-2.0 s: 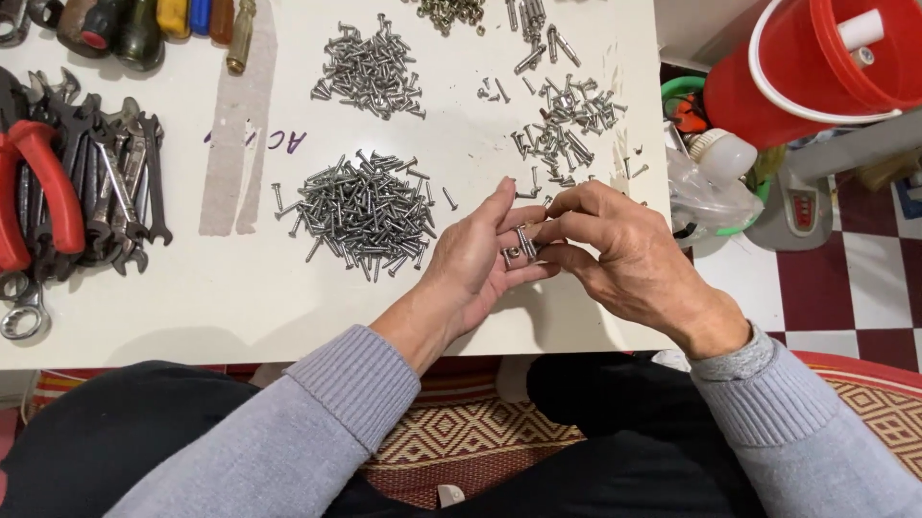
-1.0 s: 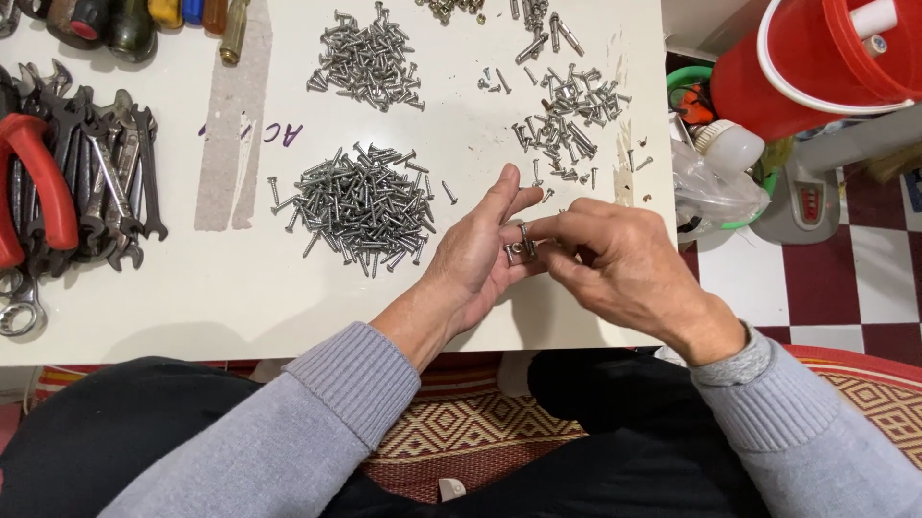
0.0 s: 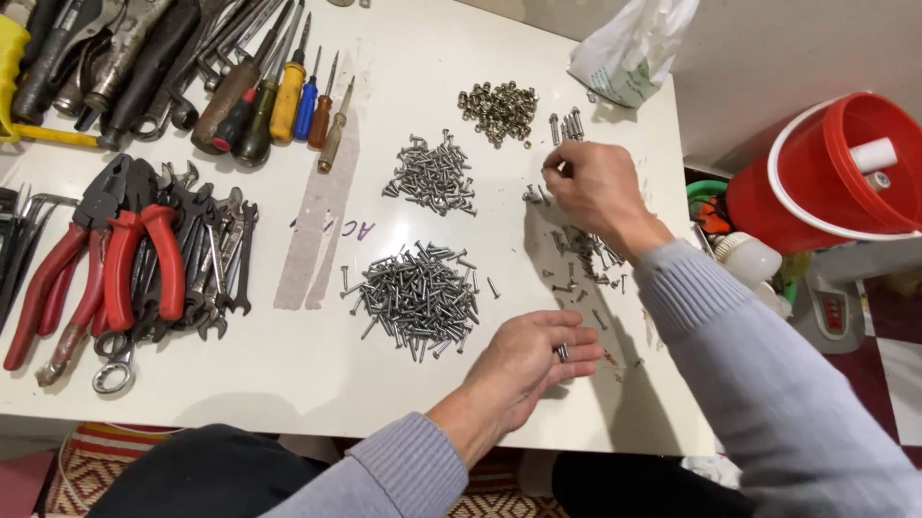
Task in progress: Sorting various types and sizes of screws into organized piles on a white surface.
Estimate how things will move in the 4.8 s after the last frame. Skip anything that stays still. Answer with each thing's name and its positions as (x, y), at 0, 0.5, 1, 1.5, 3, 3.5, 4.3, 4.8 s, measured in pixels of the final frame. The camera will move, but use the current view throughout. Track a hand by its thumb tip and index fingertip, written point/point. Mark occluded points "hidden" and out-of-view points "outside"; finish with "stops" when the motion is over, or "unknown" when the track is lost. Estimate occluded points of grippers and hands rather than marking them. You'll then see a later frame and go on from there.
long silver screw: (565, 351) (565, 350) (561, 338) (561, 354) (458, 268) hidden hidden hidden
long silver screw: (560, 353) (559, 352) (554, 335) (557, 352) hidden (537, 334) (518, 273) hidden
left hand: (562, 336)/(576, 322) (566, 329)/(584, 320) (516, 269)/(570, 306) (535, 275)/(580, 324) (544, 334)/(561, 320) (523, 308)/(539, 297) (528, 308)/(542, 311) (550, 316)/(545, 302)
right hand: (550, 175)/(544, 171) (551, 140)/(547, 126) (589, 350)/(562, 319) (573, 357)/(552, 337) (479, 284)/(466, 275) (573, 346)/(555, 328) (534, 281)/(528, 275) (525, 280)/(514, 268)

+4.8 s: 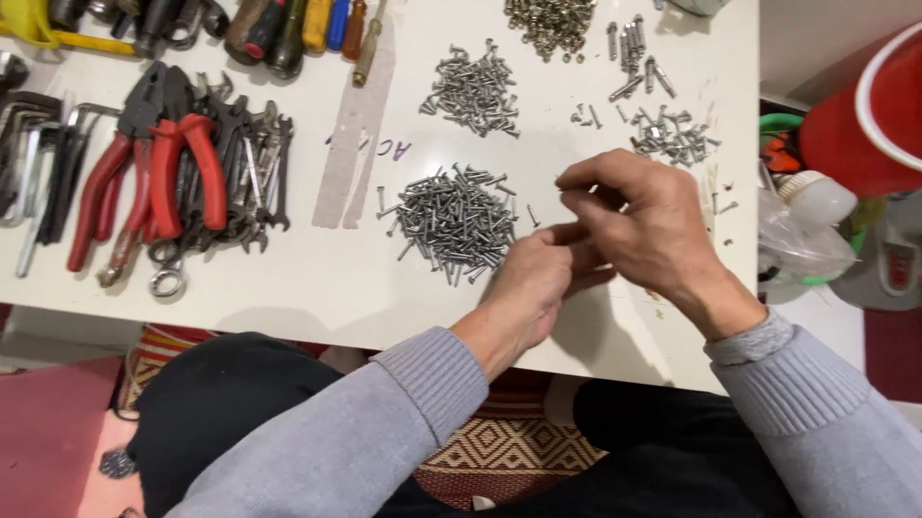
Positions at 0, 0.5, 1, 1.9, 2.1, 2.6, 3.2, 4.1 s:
silver pan-head screw: (605, 218) (605, 218) (605, 218) (605, 218) (605, 218) (586, 203) (560, 229) (537, 217)
left hand: (598, 240)/(592, 228) (556, 178)/(613, 203) (595, 199)/(613, 210) (463, 189)/(490, 183) (466, 196)/(496, 186) (528, 157)/(546, 137) (457, 71)/(475, 54) (447, 72)/(467, 53)
right hand: (574, 197)/(563, 182) (606, 258)/(607, 236) (668, 239)/(659, 218) (661, 249)/(659, 241) (646, 230)/(633, 202) (604, 223)/(602, 227) (563, 238)/(571, 234) (542, 227)/(544, 228)

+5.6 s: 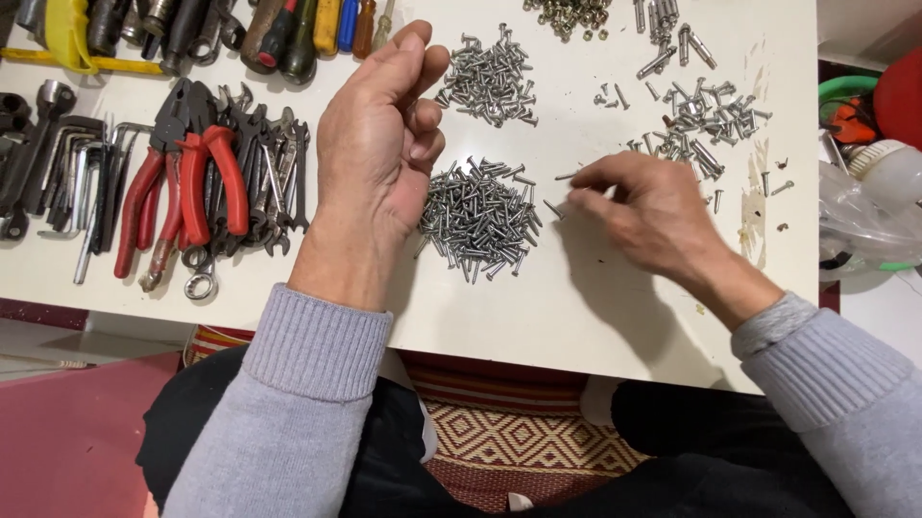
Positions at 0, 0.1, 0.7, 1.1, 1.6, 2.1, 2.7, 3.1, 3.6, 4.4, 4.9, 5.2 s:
silver pan-head screw: (566, 177) (523, 181) hidden hidden hidden hidden hidden hidden hidden hidden hidden hidden
thin silver screw: hidden hidden hidden hidden hidden hidden hidden hidden (514, 143) (566, 174) (555, 172) (554, 184)
left hand: (406, 47)/(418, 24) (405, 49)/(418, 26) (401, 49)/(424, 28) (405, 51)/(427, 31) (407, 53)/(432, 37) (454, 135)/(468, 118) (451, 185)/(460, 174) (454, 188)/(461, 178) (446, 159)/(449, 158) (474, 75)/(474, 61) (445, 154)/(449, 136) (450, 168)/(451, 158)
right hand: (584, 194)/(574, 187) (542, 204)/(536, 199) (482, 196)/(490, 201) (490, 190)/(492, 192) (475, 204)/(483, 206) (497, 194)/(490, 190) (481, 200)/(480, 198) (495, 190)/(495, 187) (522, 138)/(521, 138) (611, 159)/(601, 147) (570, 182)/(557, 166) (572, 188)/(563, 186)

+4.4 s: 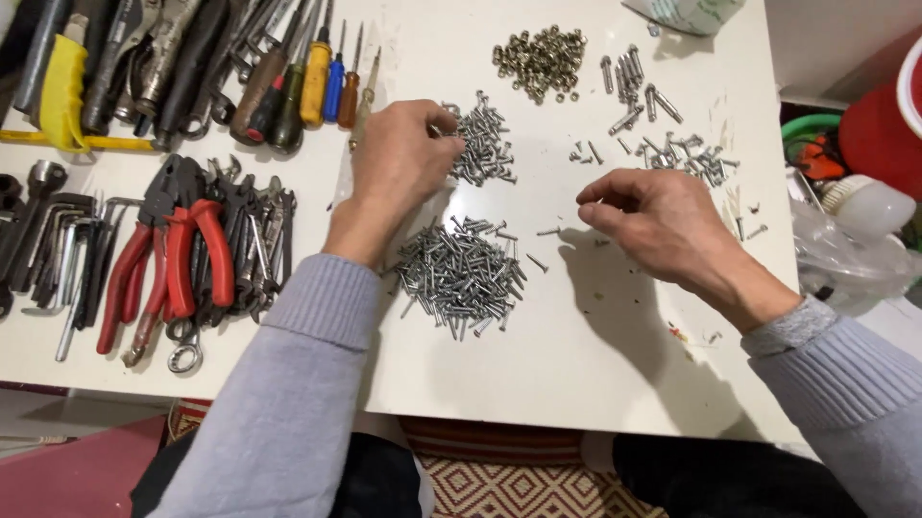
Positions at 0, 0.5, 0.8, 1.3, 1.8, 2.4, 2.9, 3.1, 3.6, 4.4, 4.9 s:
thin silver screw: (549, 232) (541, 228) (541, 239) (535, 239) (521, 259) (518, 259) (518, 261) (518, 261) (527, 264) (537, 261) (537, 261)
left hand: (459, 147)/(458, 134) (436, 217)/(440, 200) (441, 231)/(442, 221) (436, 244)/(435, 235) (436, 242)/(440, 230) (420, 239)/(438, 227) (440, 261)/(447, 234) (429, 251)/(440, 227) (429, 256)/(448, 225) (444, 229)/(450, 214) (454, 230)/(461, 216)
right hand: (589, 217)/(579, 206) (556, 236)/(543, 222) (557, 242)/(549, 240) (544, 248)/(548, 251) (538, 262)/(538, 259) (536, 260)/(536, 261) (537, 262)/(537, 263) (538, 262)/(538, 262) (537, 285)/(537, 264) (559, 265)/(554, 268) (611, 282)/(611, 289)

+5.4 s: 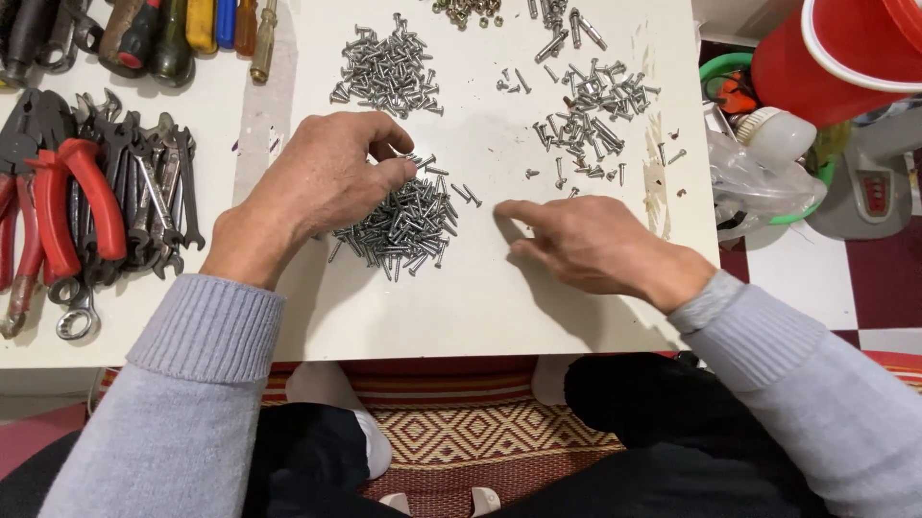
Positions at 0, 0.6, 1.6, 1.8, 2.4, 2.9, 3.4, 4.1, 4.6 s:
tiny silver screw: (532, 173) (532, 173) (532, 173) (532, 173) (532, 173) (532, 173) hidden hidden (544, 135)
left hand: (397, 168)/(402, 156) (402, 170)/(404, 153) (413, 178)/(414, 164) (421, 178)/(421, 165) (442, 182)/(452, 169) (508, 190)/(512, 173) (518, 175)/(518, 168) (523, 162)/(530, 162) (527, 132)/(530, 133)
right hand: (520, 244)/(500, 211) (606, 271)/(600, 272) (588, 270)/(592, 265) (606, 205)/(597, 208) (591, 195)/(575, 190) (574, 197)/(571, 175) (571, 201)/(575, 198) (576, 192)/(565, 184) (619, 138)/(615, 117)

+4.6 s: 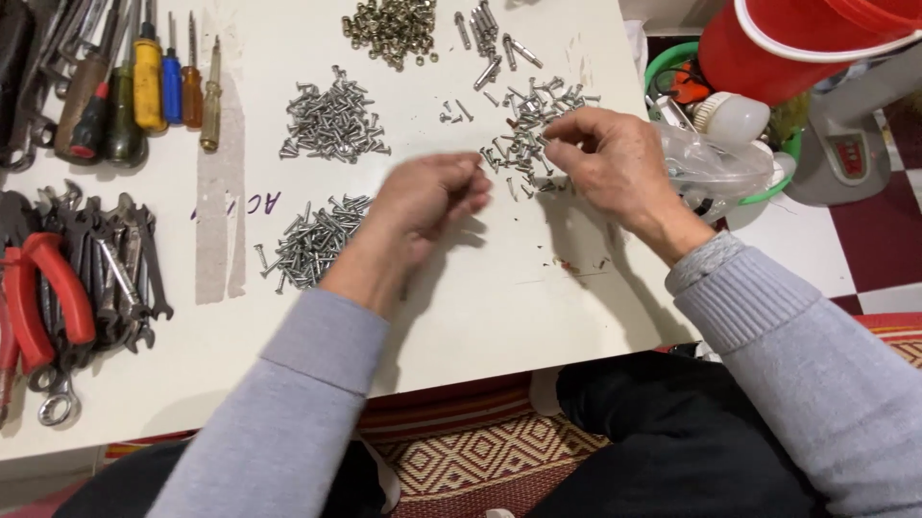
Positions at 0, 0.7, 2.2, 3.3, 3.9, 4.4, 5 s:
left hand: (464, 160)/(472, 160) (348, 120)/(357, 104) (518, 279)/(537, 271) (498, 285)/(521, 273) (527, 283)/(537, 286) (529, 284)/(540, 288) (534, 285)/(545, 291)
right hand: (552, 151)/(544, 133) (551, 187)/(547, 185) (482, 190)/(494, 194) (545, 152)/(538, 146) (539, 178)/(526, 170) (543, 184)/(542, 174) (539, 195)/(532, 187)

